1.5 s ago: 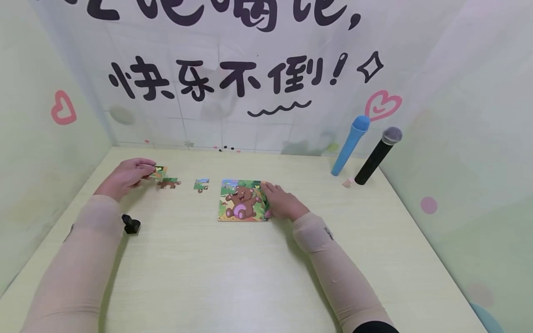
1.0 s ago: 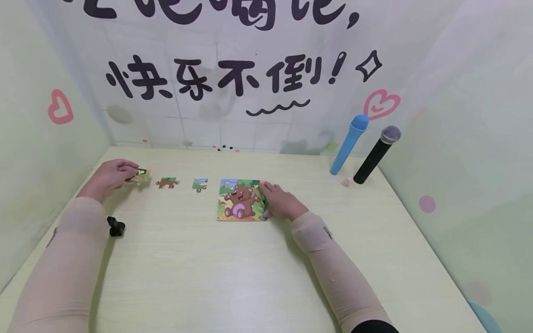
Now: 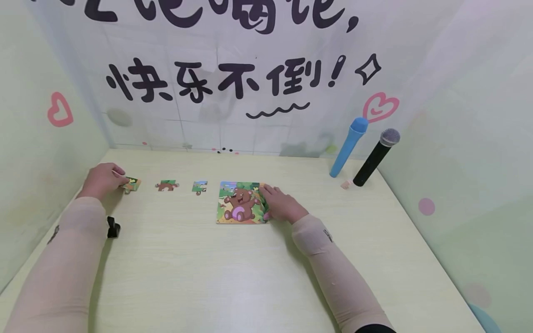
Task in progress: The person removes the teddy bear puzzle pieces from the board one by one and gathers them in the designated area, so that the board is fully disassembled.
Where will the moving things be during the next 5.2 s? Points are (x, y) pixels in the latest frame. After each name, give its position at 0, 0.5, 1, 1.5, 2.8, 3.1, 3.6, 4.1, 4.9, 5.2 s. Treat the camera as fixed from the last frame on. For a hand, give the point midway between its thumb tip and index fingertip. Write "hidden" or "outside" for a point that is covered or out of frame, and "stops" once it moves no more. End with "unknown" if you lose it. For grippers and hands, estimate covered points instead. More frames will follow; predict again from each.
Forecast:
left hand: (123, 178) (124, 181) (125, 183) (123, 183) (204, 185) (219, 190) (232, 194) (232, 197) stops

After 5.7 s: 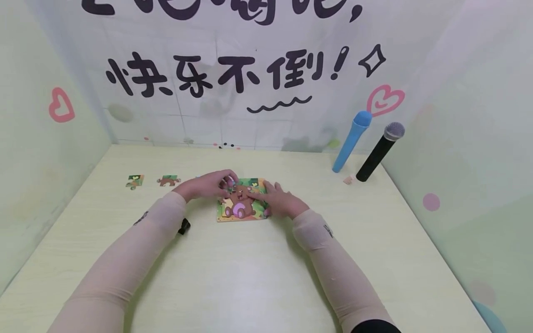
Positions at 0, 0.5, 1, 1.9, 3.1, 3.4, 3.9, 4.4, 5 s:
brown and cream bear paw puzzle piece: (230, 197) (230, 197) (230, 196) (231, 193) (214, 189) (207, 193) (202, 200) (201, 202) (198, 203)
left hand: (233, 189) (229, 187) (229, 192) (228, 188) (210, 186) (204, 188) (197, 193) (196, 198) (193, 199)

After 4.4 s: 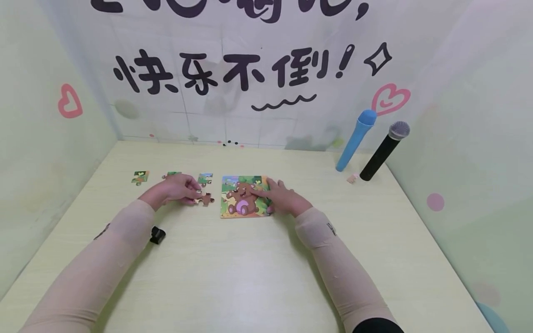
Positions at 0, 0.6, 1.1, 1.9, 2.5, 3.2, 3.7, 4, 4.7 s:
left hand: (200, 195) (197, 196) (196, 197) (198, 196) (201, 192) (227, 186) (240, 191) (244, 193) (245, 191)

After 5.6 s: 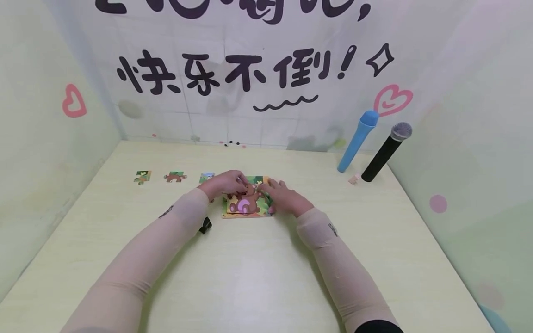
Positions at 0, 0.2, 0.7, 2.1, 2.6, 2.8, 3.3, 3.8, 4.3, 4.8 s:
brown bear torso puzzle piece: (247, 196) (247, 197) (248, 196) (248, 196) (247, 195) (247, 194) (247, 195) (245, 191) (235, 188) (219, 184)
left hand: (247, 188) (246, 188) (251, 187) (248, 190) (247, 191) (247, 191) (250, 189) (248, 183) (235, 179) (221, 177)

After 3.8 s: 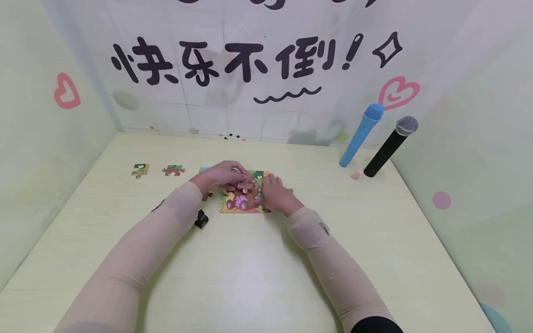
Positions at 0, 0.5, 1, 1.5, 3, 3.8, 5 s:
brown bear torso puzzle piece: (245, 186) (235, 183) (218, 179) (205, 179) (167, 192) (167, 195) hidden
left hand: (248, 178) (234, 174) (221, 171) (208, 173) (167, 188) (166, 185) (205, 188)

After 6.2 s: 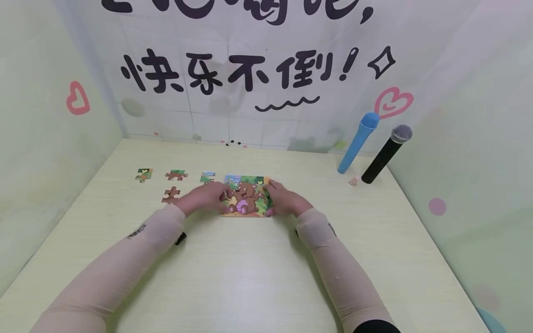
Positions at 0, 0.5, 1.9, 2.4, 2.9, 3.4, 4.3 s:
green and brown bear paw puzzle piece: (258, 195) (258, 195) (260, 193) (258, 191) (256, 189) (251, 188) (236, 189)
left hand: (231, 206) (233, 205) (258, 199) (257, 190) (256, 189) (253, 186) (237, 186)

